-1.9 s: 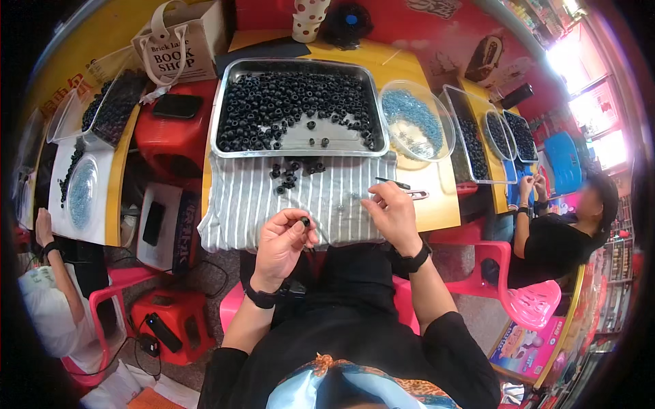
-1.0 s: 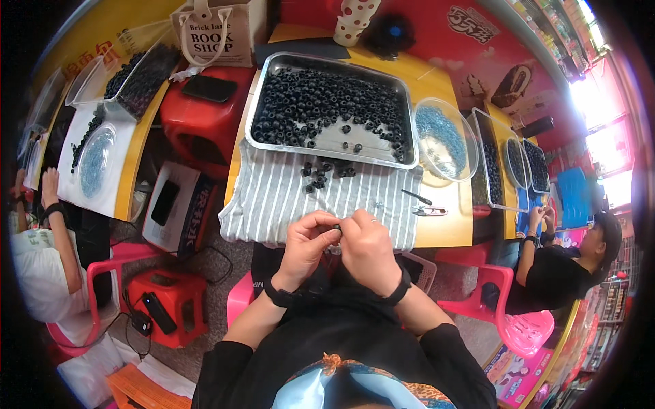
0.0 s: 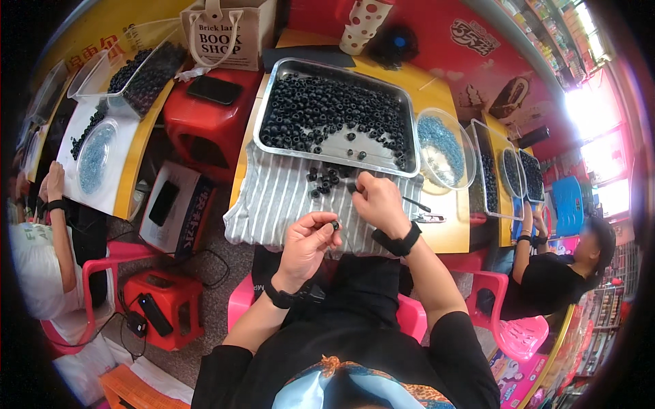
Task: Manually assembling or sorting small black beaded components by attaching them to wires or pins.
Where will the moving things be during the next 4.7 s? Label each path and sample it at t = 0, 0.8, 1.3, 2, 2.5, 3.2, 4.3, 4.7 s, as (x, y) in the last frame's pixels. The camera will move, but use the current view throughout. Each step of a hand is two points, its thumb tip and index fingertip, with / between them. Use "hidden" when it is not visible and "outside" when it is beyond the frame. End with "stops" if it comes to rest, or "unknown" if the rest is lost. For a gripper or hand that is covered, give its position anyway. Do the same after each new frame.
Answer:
black bead: (335, 225) (339, 223) (335, 225) (333, 222) (332, 224) (334, 225) (336, 237) (333, 249)
left hand: (327, 226)/(334, 216) (332, 230)/(340, 215) (328, 223)/(333, 205) (324, 224)/(330, 214) (324, 225)/(331, 216) (327, 226)/(333, 219) (330, 239)/(327, 206) (329, 250)/(330, 211)
right hand: (359, 193)/(364, 191) (351, 227)/(351, 223) (356, 213)/(359, 212) (346, 215)/(347, 213) (341, 228)/(342, 227) (345, 232)/(344, 228) (343, 243)/(341, 231) (338, 259)/(331, 251)

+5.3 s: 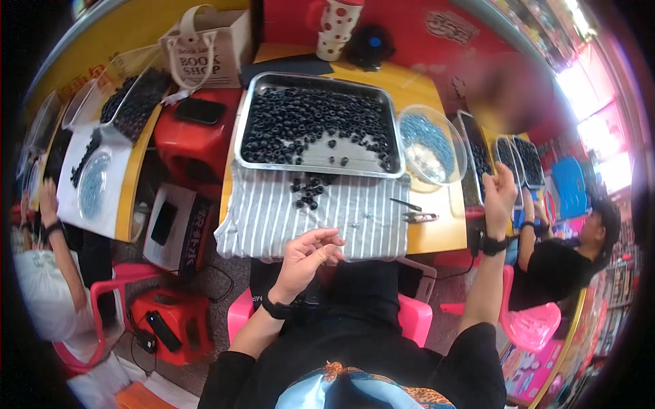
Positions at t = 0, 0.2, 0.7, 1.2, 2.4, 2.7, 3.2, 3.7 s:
black bead: (313, 206) (313, 206) (318, 227) (319, 233) (323, 213) stops
left hand: (331, 246)/(336, 230) (313, 235)/(318, 229) (314, 233)/(314, 222) (318, 239)/(321, 227) (350, 240)/(355, 234) (349, 240)/(353, 233) (348, 236)/(353, 229) (352, 222)/(348, 227)
right hand: (478, 177)/(487, 165) (383, 204)/(381, 192) (325, 231)/(323, 224) (371, 224)/(372, 220) (364, 242)/(361, 236) (362, 240)/(359, 235) (360, 236)/(359, 234) (361, 233)/(363, 231)

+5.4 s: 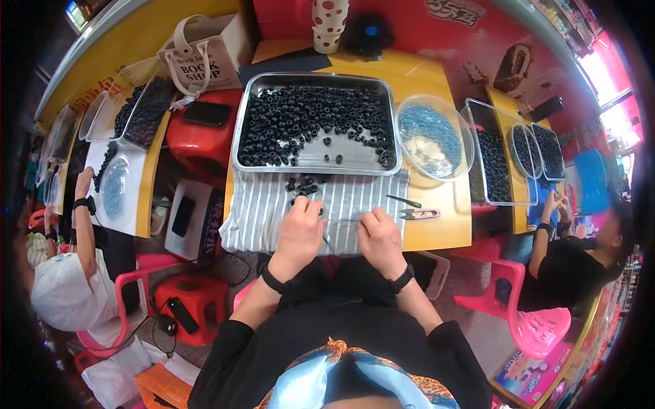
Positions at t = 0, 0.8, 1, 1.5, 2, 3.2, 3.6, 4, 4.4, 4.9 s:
black bead: (320, 211) (322, 230) (323, 235) (294, 230) (304, 222) (334, 234) (333, 238) (329, 262) (338, 265) hidden
left hand: (319, 217)/(320, 206) (330, 233)/(336, 231) (314, 230)/(324, 231) (285, 225)/(296, 225) (298, 226)/(305, 215) (327, 235)/(335, 224) (328, 238)/(337, 227) (323, 261)/(327, 222) (336, 263)/(344, 233) (325, 241)/(332, 230)
right hand: (363, 226)/(366, 226) (339, 237)/(339, 235) (335, 226)/(334, 222) (317, 207)/(314, 203) (353, 208)/(352, 197) (347, 235)/(344, 231) (342, 242)/(339, 236) (334, 269)/(324, 256) (348, 270)/(342, 265) (445, 200)/(447, 192)

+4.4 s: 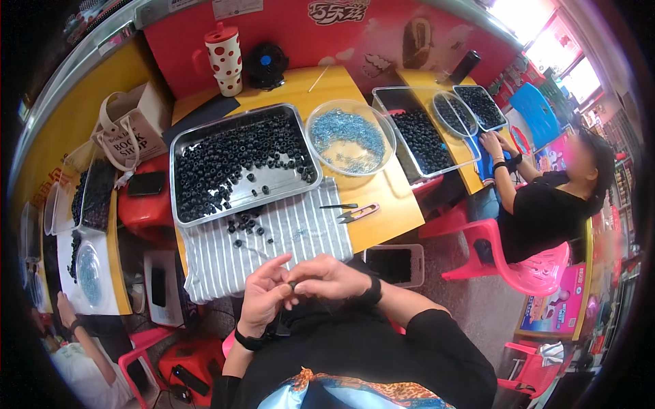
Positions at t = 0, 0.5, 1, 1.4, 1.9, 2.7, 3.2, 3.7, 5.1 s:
black bead: (260, 231) (260, 231) (260, 230) (282, 266) (283, 266) (260, 248) stops
left hand: (289, 285)/(289, 256) (277, 268)/(280, 257) (263, 270)/(266, 261) (283, 273)/(282, 258) (282, 269)/(282, 260) (298, 250)/(297, 237) (293, 237)/(295, 229) (300, 242)/(303, 236) (244, 244)/(243, 236)
right hand: (302, 287)/(295, 285) (375, 191)/(375, 183) (268, 234)/(265, 228) (288, 266)/(287, 260) (301, 261)/(297, 254) (309, 244)/(309, 239) (311, 239)/(308, 235) (308, 241)/(307, 239) (321, 240)/(320, 239)

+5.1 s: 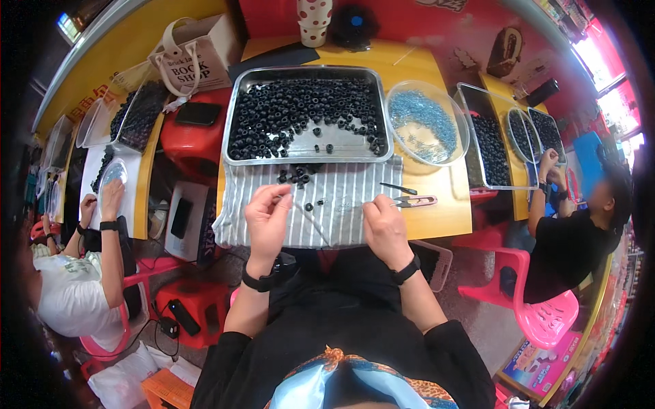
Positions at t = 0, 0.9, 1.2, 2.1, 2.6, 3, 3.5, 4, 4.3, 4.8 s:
black bead: (308, 207) (325, 226) (324, 227) (313, 220) (329, 229) (331, 232) (334, 234) (331, 245) hidden hidden
small black plug: (320, 202) (320, 202) (320, 202) (331, 219) (331, 229) hidden hidden hidden hidden hidden
left hand: (292, 199)/(294, 189) (318, 227)/(324, 221) (316, 224)/(326, 222) (301, 215)/(311, 213) (321, 223)/(328, 221) (322, 226)/(330, 225) (327, 235)/(332, 218) (328, 244)/(335, 222) (319, 230)/(323, 218) (289, 201)/(286, 192)
right hand: (370, 217)/(370, 215) (331, 231)/(330, 227) (329, 232)/(329, 228) (333, 223)/(332, 219) (336, 233)/(335, 231) (337, 237)/(337, 237) (339, 242)/(337, 230) (332, 253)/(328, 244) (457, 178)/(459, 167) (361, 263)/(351, 251)

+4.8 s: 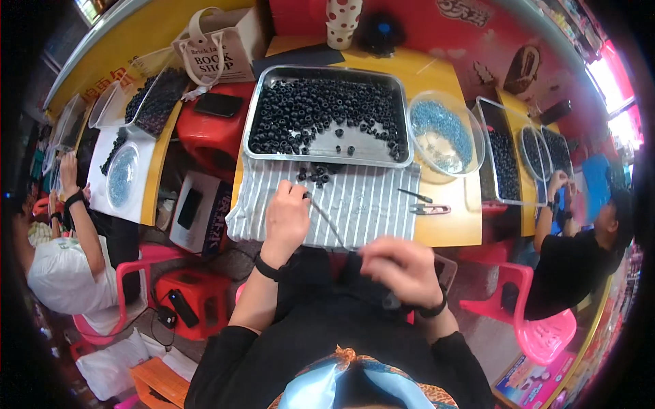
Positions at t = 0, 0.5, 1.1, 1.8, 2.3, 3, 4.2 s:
black bead: (306, 195) hidden hidden (321, 213) stops
left hand: (306, 198)/(304, 189) (316, 198)/(319, 190) (325, 209)/(331, 200) (313, 209)/(324, 204) (318, 211)/(329, 203) (315, 213)/(327, 209) (317, 221)/(326, 214)
right hand: (378, 265)/(370, 251) outside (357, 264)/(354, 253) (350, 208)/(349, 205) (349, 207)/(353, 202) (345, 225)/(346, 219) (341, 219)/(338, 213)

